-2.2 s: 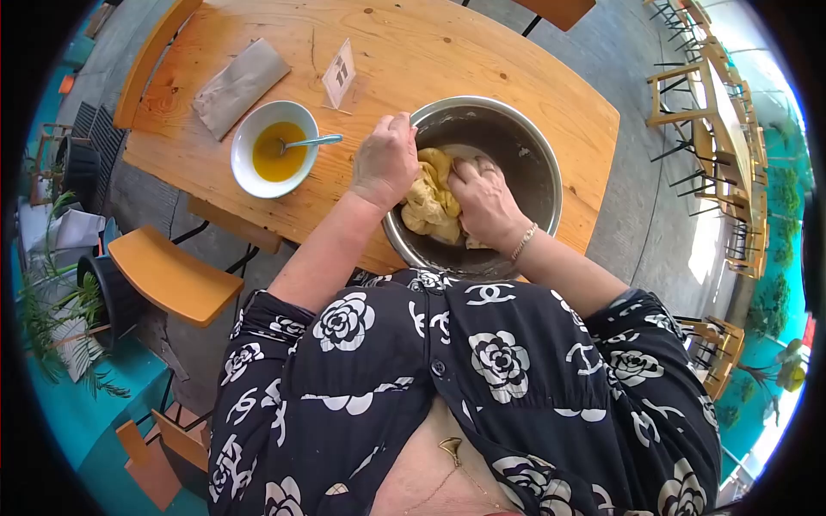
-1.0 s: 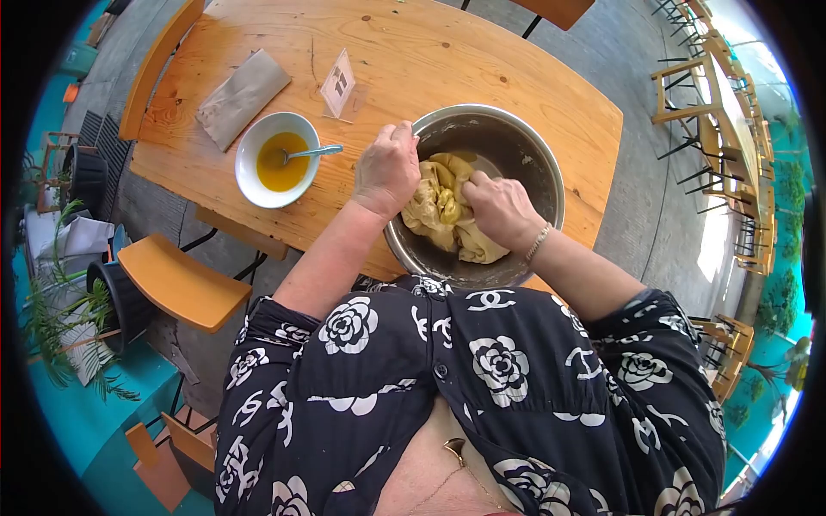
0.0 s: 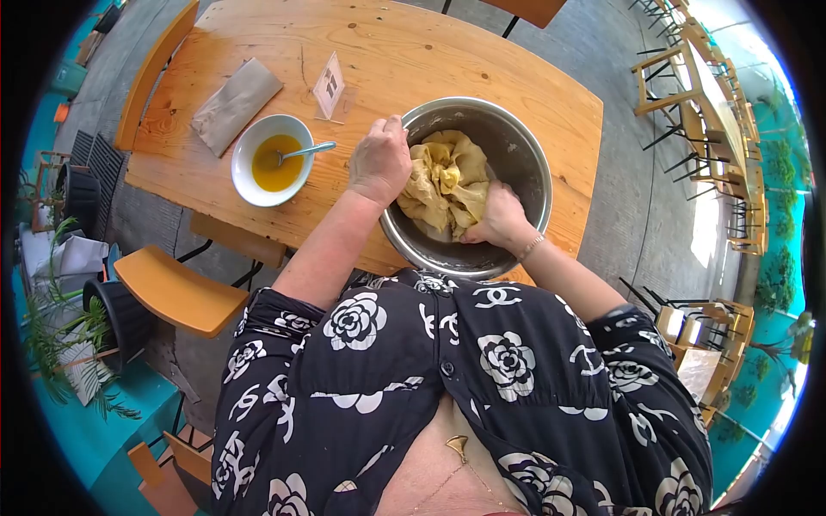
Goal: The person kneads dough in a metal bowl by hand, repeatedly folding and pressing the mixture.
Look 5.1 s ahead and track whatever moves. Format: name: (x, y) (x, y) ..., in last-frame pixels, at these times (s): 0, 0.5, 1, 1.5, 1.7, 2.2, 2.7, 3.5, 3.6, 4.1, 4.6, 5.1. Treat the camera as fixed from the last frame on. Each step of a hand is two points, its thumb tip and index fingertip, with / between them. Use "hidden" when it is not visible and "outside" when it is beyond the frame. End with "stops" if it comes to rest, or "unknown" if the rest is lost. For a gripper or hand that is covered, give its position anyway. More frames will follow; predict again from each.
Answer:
yellow dough: (444, 184) (464, 193) (453, 205) (456, 195) (458, 191) (468, 186) (467, 190) (447, 211) (451, 205) (464, 184) (469, 186) (445, 226)
large metal mixing bowl: (465, 188) (470, 196) (478, 195) (479, 204) (480, 204) (480, 197) (475, 207) (469, 198) (470, 195) (477, 184) (477, 195) (478, 192)
left hand: (405, 133)/(397, 126) (418, 142)/(413, 135) (423, 145)/(422, 134) (425, 145)/(422, 135) (426, 147)/(424, 132) (423, 151)/(423, 132) (426, 144)/(425, 133) (418, 142)/(422, 132) stops
right hand: (468, 237)/(489, 186) (489, 185)/(502, 175) (437, 159)/(451, 162) (469, 202)/(486, 210) (460, 212)/(467, 220) (457, 189)/(462, 191) (528, 184)/(514, 186) (460, 245)/(467, 240) (466, 232)/(472, 227) (488, 173)/(499, 169) (521, 155)/(510, 163) (456, 235)/(451, 197)

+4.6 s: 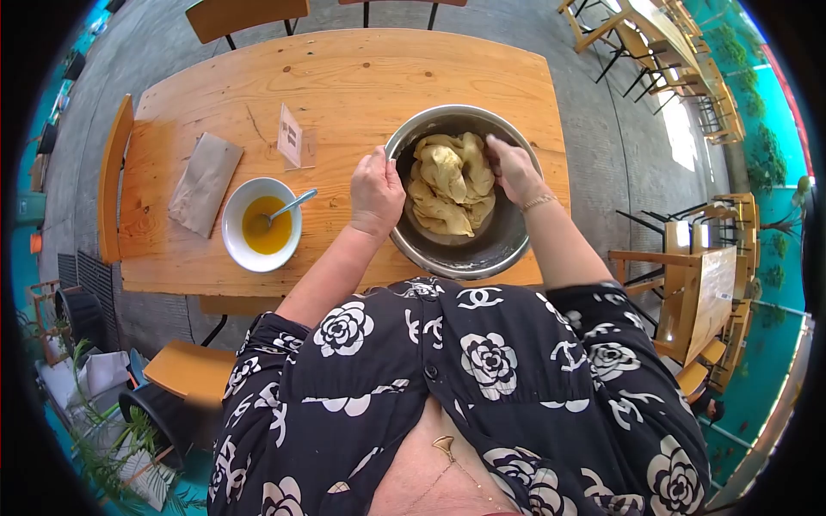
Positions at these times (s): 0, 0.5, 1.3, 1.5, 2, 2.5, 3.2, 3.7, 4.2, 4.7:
yellow dough: (450, 183) (444, 231) (443, 179) (446, 172) (485, 178) (468, 195) (434, 192) (444, 181) (440, 209) (449, 179)
right hand: (488, 139)/(480, 149) (457, 236)/(440, 203) (457, 166)/(458, 148) (462, 154)/(466, 137) (496, 169)/(509, 161) (495, 179)/(513, 175) (434, 195)/(446, 181) (454, 155)/(459, 148) (443, 244)/(453, 237) (423, 161)/(432, 167)

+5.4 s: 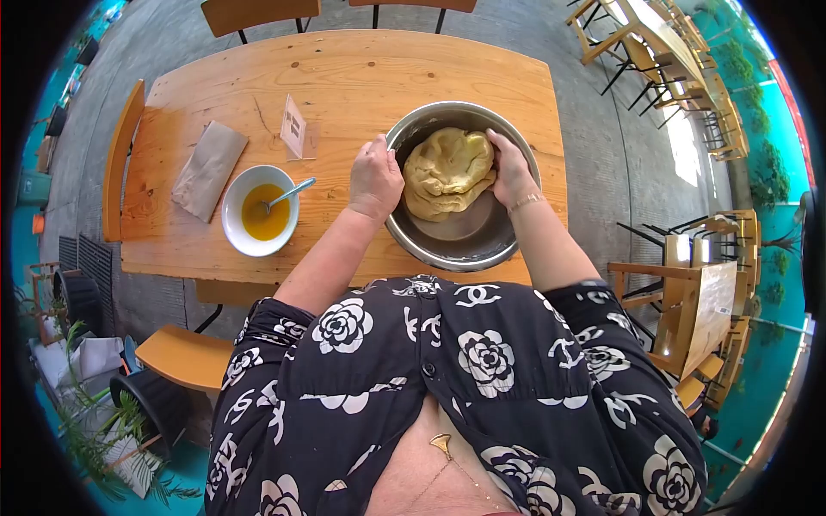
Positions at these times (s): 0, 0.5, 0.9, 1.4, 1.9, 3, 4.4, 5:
yellow dough: (448, 173) (436, 200) (428, 185) (431, 173) (437, 181) (433, 176) (436, 175) (445, 188)
right hand: (485, 131)/(473, 142) (455, 228)/(467, 215) (449, 198)/(454, 192) (444, 172)/(452, 169) (420, 148)/(425, 147) (446, 150)/(445, 139) (437, 180)/(442, 174) (450, 204)/(450, 174)

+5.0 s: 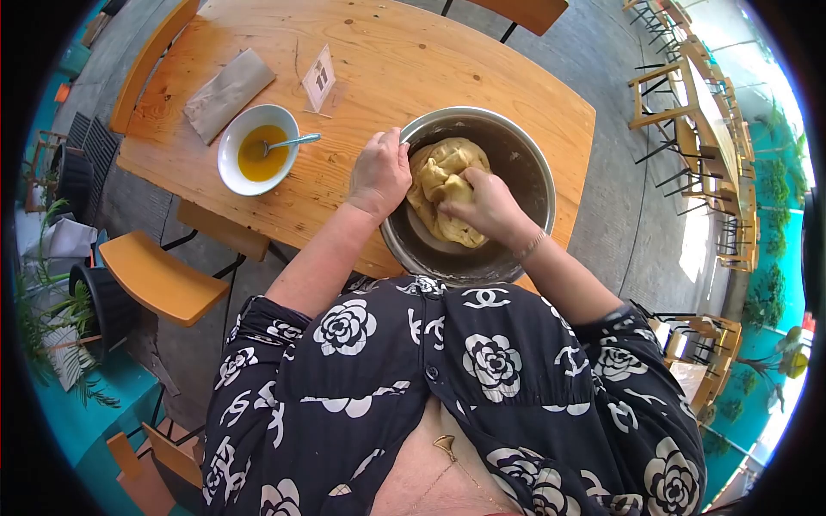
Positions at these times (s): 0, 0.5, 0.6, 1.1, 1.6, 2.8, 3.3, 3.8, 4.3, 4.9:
yellow dough: (448, 191) (453, 181) (453, 178) (443, 190) (447, 195) (452, 181) (462, 177) (436, 157) (407, 176) (423, 153)
large metal mixing bowl: (469, 197) (473, 187) (473, 188) (475, 199) (474, 200) (471, 181) (461, 191) (464, 172) (450, 183) (458, 159)
left hand: (405, 145)/(401, 135) (407, 146)/(403, 136) (406, 147)/(402, 137) (406, 145)/(402, 139) (407, 145)/(403, 136) (408, 147)/(403, 135) (394, 127)/(400, 145) (391, 111)/(408, 127) (391, 81)/(405, 114) (381, 113)/(384, 125)
right hand: (447, 209)/(459, 179) (446, 213)/(447, 193) (440, 205)/(444, 188) (414, 187)/(426, 182) (474, 145)/(466, 155) (468, 162)/(476, 150) (493, 168)/(502, 169) (436, 137)/(444, 126) (393, 159)/(399, 155) (431, 118)/(435, 113)

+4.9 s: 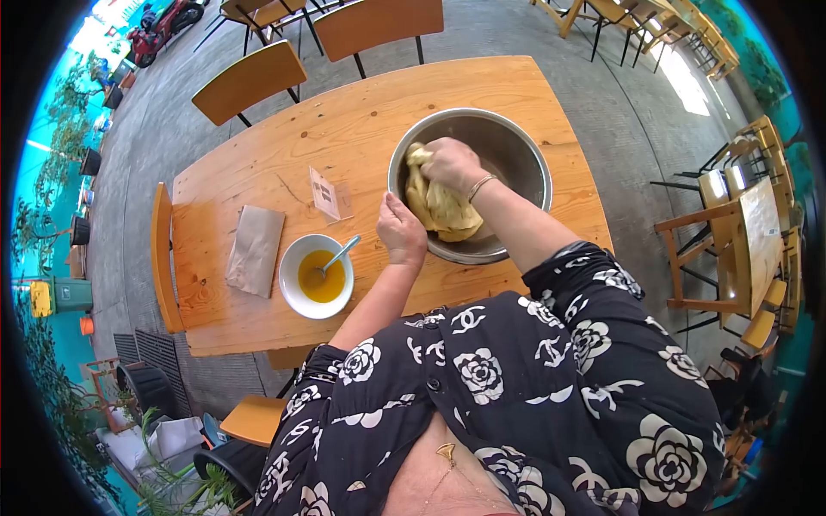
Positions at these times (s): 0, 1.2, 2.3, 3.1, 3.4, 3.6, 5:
yellow dough: (440, 196) (470, 163) (472, 183) (461, 213) (464, 180) (465, 181) (464, 173)
large metal mixing bowl: (470, 186) (486, 170) (498, 199) (496, 189) (496, 175) (495, 179) (481, 169)
left hand: (390, 191)/(397, 196) (394, 123)/(395, 144) (426, 120)/(433, 144) (425, 149)/(430, 180) (418, 170)/(428, 200) (419, 164)/(426, 196) (409, 171)/(419, 200)
right hand: (426, 167)/(425, 160) (477, 149)/(473, 137) (484, 148)/(504, 160) (442, 197)/(441, 178) (462, 137)/(472, 131) (463, 146)/(471, 137) (467, 152)/(472, 147)

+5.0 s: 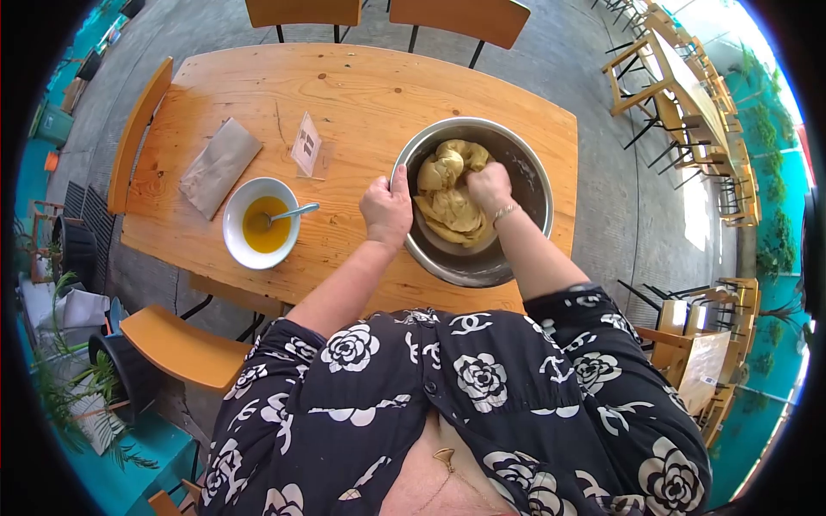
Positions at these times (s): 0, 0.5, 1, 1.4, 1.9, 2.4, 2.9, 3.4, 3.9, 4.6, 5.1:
yellow dough: (453, 192) (450, 211) (455, 251) (433, 229) (429, 208) (418, 236) (447, 285) (413, 245) (416, 220) (444, 207) (432, 201)
large metal mixing bowl: (471, 203) (462, 222) (454, 219) (448, 210) (460, 214) (440, 245) (433, 248) (432, 243) (442, 234) (441, 228) (442, 222)
left hand: (401, 166)/(395, 198) (419, 143)/(413, 162) (412, 146)/(398, 170) (413, 147)/(397, 170) (400, 155)/(389, 181) (403, 166)/(396, 182) (403, 173)/(397, 192) (402, 173)/(389, 193) (373, 179)/(365, 204) (370, 219)/(376, 249) (386, 141)/(384, 155)
right hand: (467, 175)/(474, 171) (466, 152)/(459, 158) (492, 278)/(491, 249) (466, 228)/(466, 225) (442, 179)/(444, 172) (404, 188)/(412, 191) (485, 299)/(479, 266) (439, 232)/(433, 214) (431, 188)/(427, 175) (448, 227)/(442, 225) (453, 162)/(462, 170)

